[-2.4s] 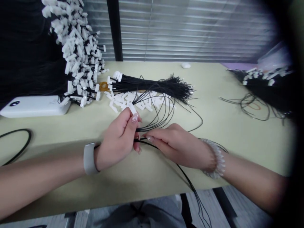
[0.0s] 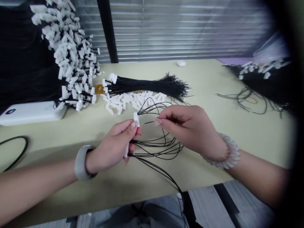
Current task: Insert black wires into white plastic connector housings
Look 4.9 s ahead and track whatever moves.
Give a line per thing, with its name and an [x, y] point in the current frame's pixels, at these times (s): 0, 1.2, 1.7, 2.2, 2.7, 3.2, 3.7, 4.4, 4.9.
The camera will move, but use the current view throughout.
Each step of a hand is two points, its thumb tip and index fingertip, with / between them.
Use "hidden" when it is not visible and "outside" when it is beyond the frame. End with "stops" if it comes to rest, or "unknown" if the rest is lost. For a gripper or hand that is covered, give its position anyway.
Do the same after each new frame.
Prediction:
black wire harness with white connectors: [151, 141] [152, 141] [151, 140] [151, 140] [152, 144] [153, 147] [151, 145] [148, 139] [146, 138]
left hand: [139, 123]/[138, 134] [139, 123]/[139, 134] [139, 123]/[139, 134] [140, 122]/[140, 134] [143, 125]/[142, 138] [145, 129]/[145, 141] [143, 126]/[144, 137] [141, 123]/[141, 135] [140, 124]/[142, 135]
right hand: [159, 121]/[159, 125] [158, 122]/[157, 126] [158, 125]/[155, 129] [157, 124]/[155, 127] [156, 126]/[153, 130] [157, 128]/[149, 131] [157, 129]/[151, 129] [150, 152]/[156, 157] [155, 147]/[155, 150]

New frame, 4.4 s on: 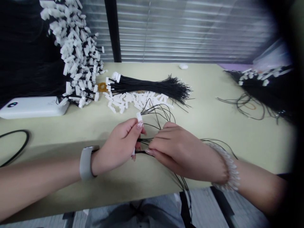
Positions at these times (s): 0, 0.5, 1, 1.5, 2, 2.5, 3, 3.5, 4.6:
black wire harness with white connectors: [150, 138] [148, 138] [150, 137] [156, 136] [158, 137] [155, 139] [155, 140] [155, 140] [156, 137]
right hand: [152, 151]/[157, 156] [156, 146]/[156, 149] [154, 150]/[157, 154] [190, 101]/[185, 99] [193, 99]/[188, 84] [166, 122]/[166, 124] [165, 126]/[166, 130] [166, 126]/[166, 129] [168, 114]/[166, 118]

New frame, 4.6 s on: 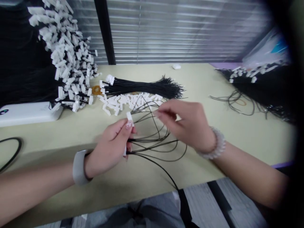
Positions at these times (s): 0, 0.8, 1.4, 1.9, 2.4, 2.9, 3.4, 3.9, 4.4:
black wire harness with white connectors: [150, 138] [141, 125] [145, 126] [144, 125] [149, 131] [147, 138] [148, 143] stops
left hand: [133, 122]/[134, 132] [124, 113]/[128, 123] [127, 120]/[131, 128] [125, 115]/[129, 125] [132, 119]/[134, 131] [136, 123]/[136, 135] [138, 129]/[139, 141] stops
right hand: [159, 114]/[159, 119] [155, 139]/[157, 148] [147, 144]/[148, 152] [167, 115]/[164, 116] [203, 80]/[209, 47] [157, 124]/[153, 126] [153, 128]/[150, 132] [155, 133]/[152, 133] [155, 134]/[152, 135]

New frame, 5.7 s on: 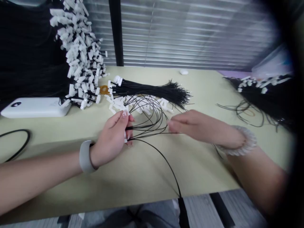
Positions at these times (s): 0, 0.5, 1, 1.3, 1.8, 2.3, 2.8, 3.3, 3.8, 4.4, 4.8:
black wire harness with white connectors: [147, 124] [149, 124] [151, 125] [152, 127] [152, 127] [150, 130] [154, 130] [151, 136] stops
left hand: [131, 111]/[133, 121] [135, 116]/[137, 126] [137, 119]/[139, 129] [139, 121]/[141, 132] [139, 121]/[141, 132] [139, 119]/[140, 130] [139, 119]/[140, 130] [141, 121]/[141, 132] [142, 123]/[142, 134] stops
right hand: [172, 125]/[183, 133] [150, 146]/[150, 151] [148, 149]/[147, 151] [146, 149]/[148, 154] [147, 150]/[149, 153] [167, 128]/[169, 131] [216, 82]/[218, 64] [162, 121]/[163, 125] [161, 121]/[164, 127] [163, 122]/[163, 127] [162, 123]/[162, 129]

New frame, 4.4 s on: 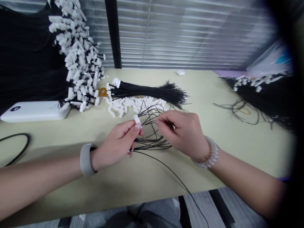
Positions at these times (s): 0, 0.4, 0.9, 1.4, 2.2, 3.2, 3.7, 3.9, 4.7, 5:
black wire harness with white connectors: [150, 137] [150, 138] [150, 144] [149, 123] [143, 117] [151, 139] [150, 139] [150, 139] [151, 145] [149, 143]
left hand: [141, 125]/[141, 136] [141, 126]/[141, 136] [142, 129]/[143, 139] [129, 113]/[132, 121] [126, 110]/[129, 118] [139, 122]/[139, 136] [140, 123]/[140, 135] [139, 123]/[140, 136] [142, 127]/[141, 140] [142, 125]/[141, 138]
right hand: [161, 123]/[161, 127] [159, 124]/[160, 129] [153, 132]/[149, 136] [172, 119]/[187, 125] [245, 71]/[236, 53] [159, 127]/[155, 129] [159, 128]/[155, 129] [159, 128]/[155, 129] [154, 128]/[153, 130] [153, 131]/[151, 131]

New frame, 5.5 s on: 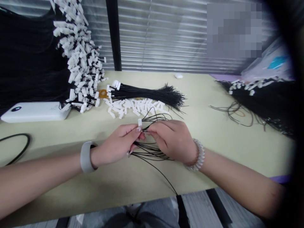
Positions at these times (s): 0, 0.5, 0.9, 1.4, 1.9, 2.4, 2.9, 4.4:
black wire harness with white connectors: [149, 144] [145, 136] [147, 129] [150, 129] [150, 138] [156, 134] [157, 133] [151, 144]
left hand: [143, 127]/[142, 139] [138, 119]/[136, 131] [134, 117]/[135, 128] [135, 118]/[136, 129] [139, 123]/[139, 135] [140, 125]/[138, 137] [140, 125]/[138, 138] [144, 132]/[140, 144]
right hand: [152, 131]/[150, 133] [158, 152]/[142, 150] [166, 133]/[158, 133] [201, 87]/[199, 80] [154, 132]/[156, 133] [183, 101]/[179, 99] [205, 83]/[201, 81] [156, 136]/[155, 140]

